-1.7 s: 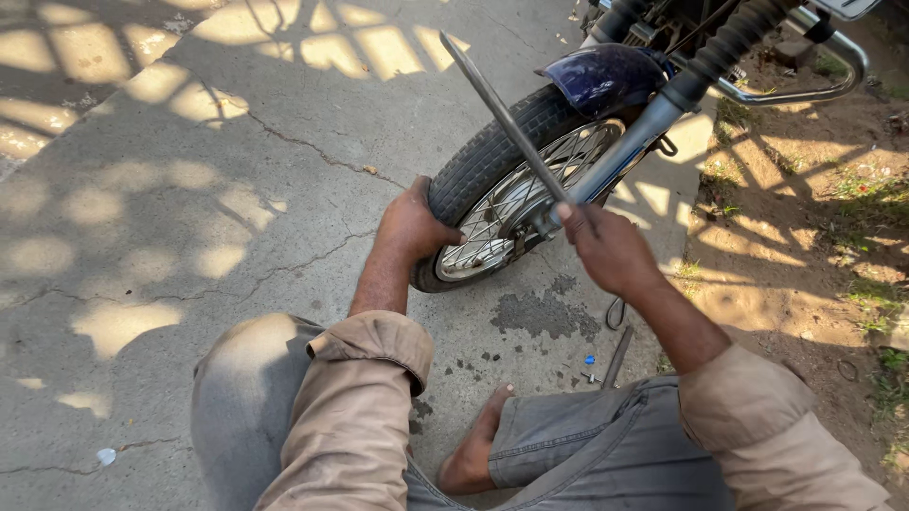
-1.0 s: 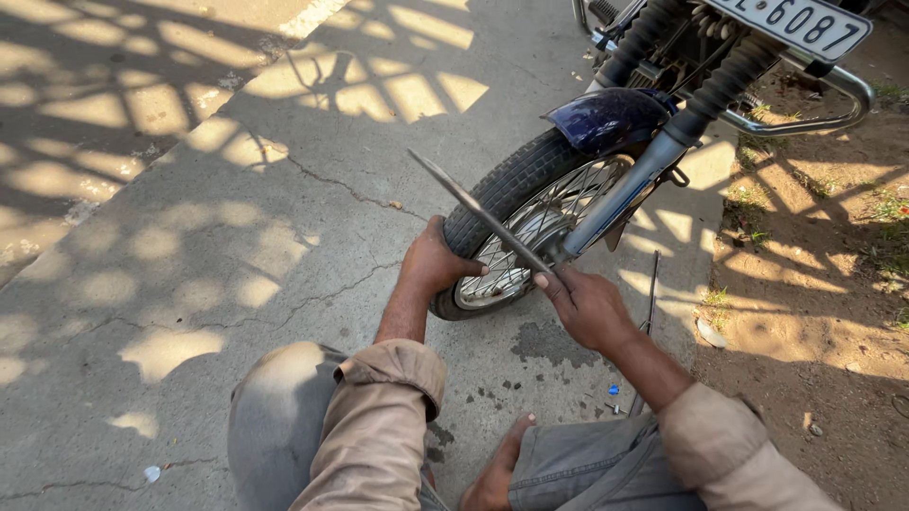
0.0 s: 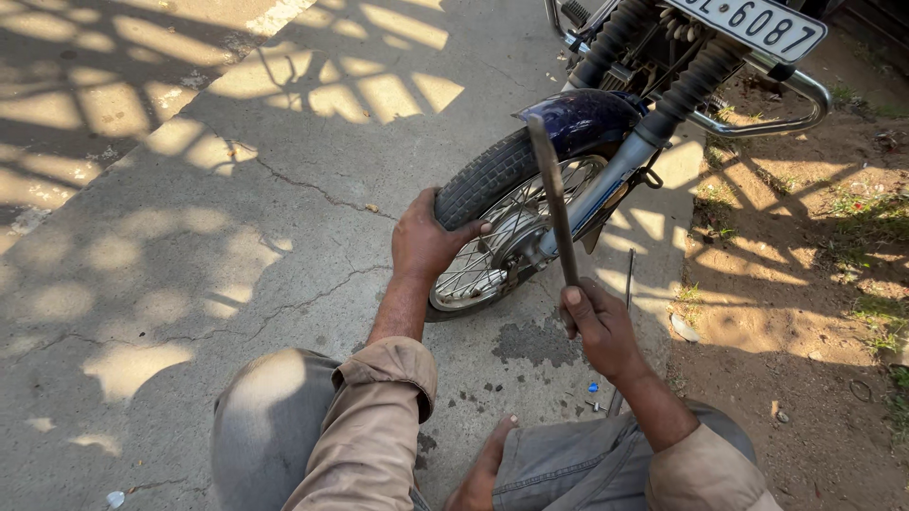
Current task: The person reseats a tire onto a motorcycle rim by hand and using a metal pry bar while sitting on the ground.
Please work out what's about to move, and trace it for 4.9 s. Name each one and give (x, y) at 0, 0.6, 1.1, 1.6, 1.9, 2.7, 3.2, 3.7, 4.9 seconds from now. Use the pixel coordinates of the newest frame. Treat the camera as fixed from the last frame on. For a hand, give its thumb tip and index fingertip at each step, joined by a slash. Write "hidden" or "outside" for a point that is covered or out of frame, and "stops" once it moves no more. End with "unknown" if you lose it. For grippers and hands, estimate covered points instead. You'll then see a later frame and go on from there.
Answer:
metal pry bar: (557, 213) (636, 212) (622, 171) (584, 227) (561, 237) (562, 189) (597, 273) (581, 271) (492, 328)
spoked motorcycle wheel with black tire: (514, 224) (518, 215) (515, 213) (502, 210) (508, 209) (521, 203) (520, 203) (518, 205) (501, 195)
left hand: (492, 229)/(442, 194) (482, 213)/(449, 201) (488, 214)/(452, 206) (472, 225)/(437, 191) (467, 221)/(429, 181) (462, 216)/(422, 170) (458, 174)/(449, 111) (460, 162)/(444, 97) (472, 211)/(414, 183)
right hand: (570, 289)/(562, 308) (690, 255)/(727, 244) (676, 199)/(726, 187) (635, 270)/(656, 270) (589, 286)/(603, 283) (558, 244)/(550, 272) (549, 287)/(545, 314) (533, 288)/(528, 317) (474, 341)/(483, 349)

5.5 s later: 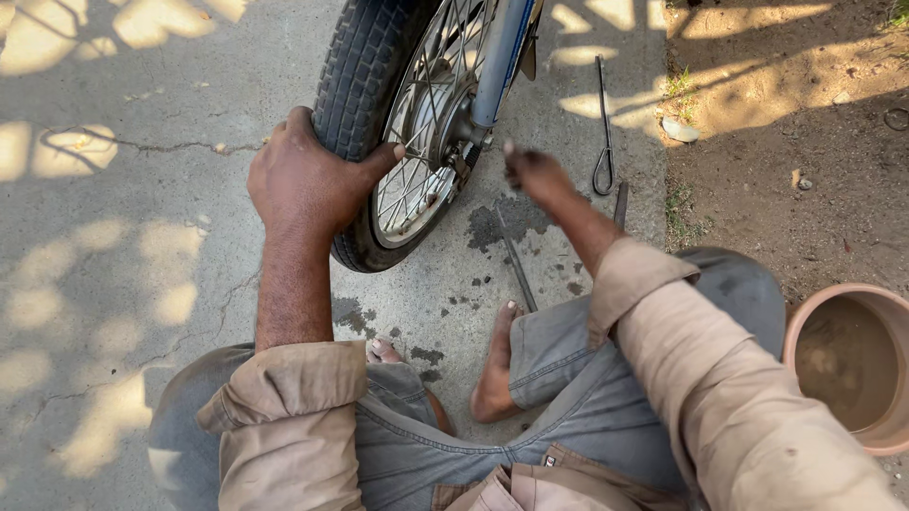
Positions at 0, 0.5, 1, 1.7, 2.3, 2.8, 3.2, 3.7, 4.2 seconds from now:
spoked motorcycle wheel with black tire: (419, 114) (422, 118) (412, 92) (398, 116) (384, 93) (387, 93) (403, 108) (424, 100) (417, 106)
left hand: (398, 156)/(315, 140) (400, 160)/(329, 160) (402, 242)/(347, 204) (411, 137)/(330, 97) (371, 122)/(319, 93) (388, 95)/(313, 83) (405, 137)/(333, 104) (426, 171)/(348, 133) (418, 165)/(364, 138)
right hand: (508, 143)/(508, 176) (520, 27)/(487, 55) (520, 3)/(507, 32) (607, 195)/(607, 193) (572, 237)/(567, 231) (551, 219)/(553, 217) (428, 224)/(426, 225) (416, 212)/(414, 215) (407, 215)/(403, 221)

